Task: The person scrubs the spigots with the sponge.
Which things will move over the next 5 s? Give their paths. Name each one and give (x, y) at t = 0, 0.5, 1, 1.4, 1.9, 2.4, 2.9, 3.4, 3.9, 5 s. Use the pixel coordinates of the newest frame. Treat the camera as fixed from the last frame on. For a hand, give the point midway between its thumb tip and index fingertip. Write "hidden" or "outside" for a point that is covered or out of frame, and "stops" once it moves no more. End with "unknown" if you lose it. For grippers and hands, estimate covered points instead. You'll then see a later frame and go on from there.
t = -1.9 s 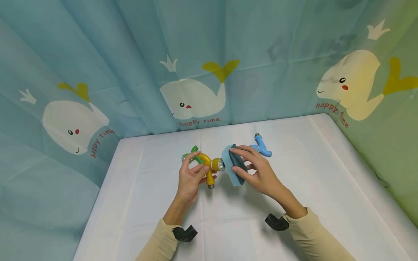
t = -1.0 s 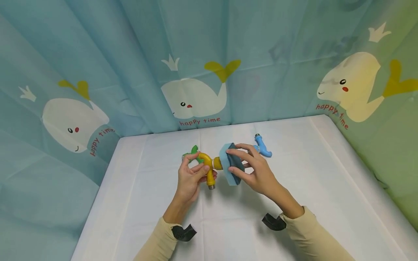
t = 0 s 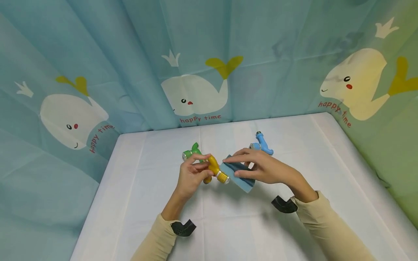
yellow spigot: (214, 169) (215, 169) (217, 169) (213, 164) (210, 157) (206, 154) (210, 155) (208, 157) (209, 160) (208, 165)
blue sponge with dark scouring pad: (238, 174) (241, 170) (239, 166) (233, 163) (235, 150) (236, 161) (226, 174) (231, 170) (229, 159) (222, 168)
left hand: (211, 165) (212, 164) (215, 166) (214, 159) (203, 153) (199, 150) (202, 155) stops
right hand: (231, 167) (232, 167) (230, 168) (227, 164) (224, 158) (229, 159) (223, 163) (224, 164) (228, 153) (221, 158)

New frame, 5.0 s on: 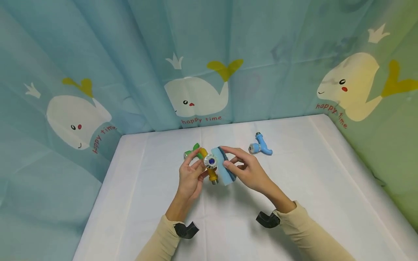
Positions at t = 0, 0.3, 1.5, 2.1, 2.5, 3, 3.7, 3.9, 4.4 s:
yellow spigot: (210, 164) (199, 167) (201, 150) (207, 149) (213, 148) (211, 146) (226, 146) stops
blue sponge with dark scouring pad: (224, 166) (223, 182) (229, 159) (229, 160) (233, 160) (256, 152) (279, 160) stops
left hand: (203, 155) (201, 153) (199, 149) (199, 148) (202, 147) (206, 142) (226, 139) (227, 140) (220, 141)
right hand: (223, 157) (219, 171) (233, 157) (235, 157) (238, 157) (262, 149) (285, 155) stops

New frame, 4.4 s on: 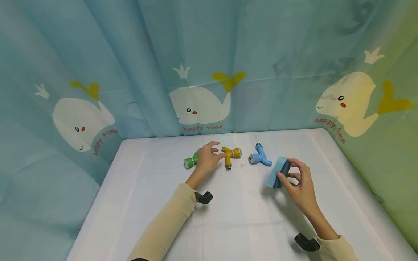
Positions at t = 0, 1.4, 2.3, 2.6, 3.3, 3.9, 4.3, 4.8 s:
green spigot: (194, 160) (198, 160) (220, 159) (215, 156) (218, 159) (221, 161) (221, 163) (219, 159)
blue sponge with dark scouring pad: (278, 173) (276, 177) (233, 167) (230, 165) (231, 164) (227, 168) (228, 170) (228, 172)
left hand: (221, 148) (201, 165) (217, 169) (216, 167) (216, 168) (218, 166) (219, 167) (215, 163)
right hand: (285, 168) (281, 172) (236, 162) (229, 161) (228, 166) (227, 166) (227, 169) (226, 170)

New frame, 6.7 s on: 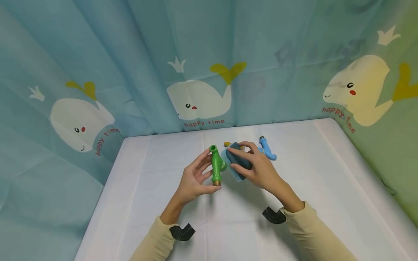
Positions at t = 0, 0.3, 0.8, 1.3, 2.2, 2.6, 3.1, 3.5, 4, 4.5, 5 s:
green spigot: (217, 165) (216, 163) (217, 164) (215, 163) (218, 166) (220, 167) (221, 168) (221, 170) (217, 166) (214, 161) (211, 156)
blue sponge with dark scouring pad: (237, 161) (235, 159) (232, 163) (231, 167) (237, 153) (232, 153) (236, 149) (233, 161) (233, 162) (233, 165) (226, 160)
left hand: (215, 167) (216, 167) (220, 167) (218, 166) (220, 169) (221, 171) (222, 174) (219, 176) (216, 172) (212, 166) (209, 157)
right hand: (229, 158) (228, 159) (225, 163) (223, 169) (230, 152) (228, 154) (230, 153) (231, 153) (228, 156) (227, 157) (223, 156)

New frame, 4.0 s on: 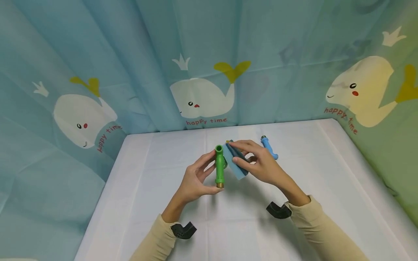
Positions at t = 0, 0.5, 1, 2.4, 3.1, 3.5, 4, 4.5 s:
green spigot: (220, 165) (218, 160) (214, 155) (218, 158) (213, 156) (214, 155) (211, 157) (212, 165)
left hand: (219, 170) (215, 165) (213, 155) (215, 159) (210, 155) (209, 153) (207, 152) (208, 160)
right hand: (231, 154) (230, 155) (226, 155) (231, 154) (232, 156) (232, 158) (235, 158) (240, 159)

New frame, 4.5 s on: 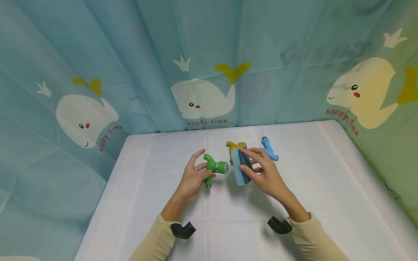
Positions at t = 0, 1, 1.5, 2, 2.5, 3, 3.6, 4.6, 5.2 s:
green spigot: (212, 166) (213, 160) (211, 158) (211, 158) (210, 159) (209, 158) (207, 162) (217, 169) (217, 174)
blue sponge with dark scouring pad: (242, 167) (234, 163) (238, 160) (232, 161) (234, 162) (230, 162) (235, 162) (235, 172) (232, 167)
left hand: (208, 160) (210, 155) (207, 155) (206, 154) (205, 154) (205, 154) (205, 153) (216, 168) (217, 173)
right hand: (240, 159) (235, 158) (235, 157) (234, 156) (233, 158) (232, 158) (235, 158) (228, 171) (226, 176)

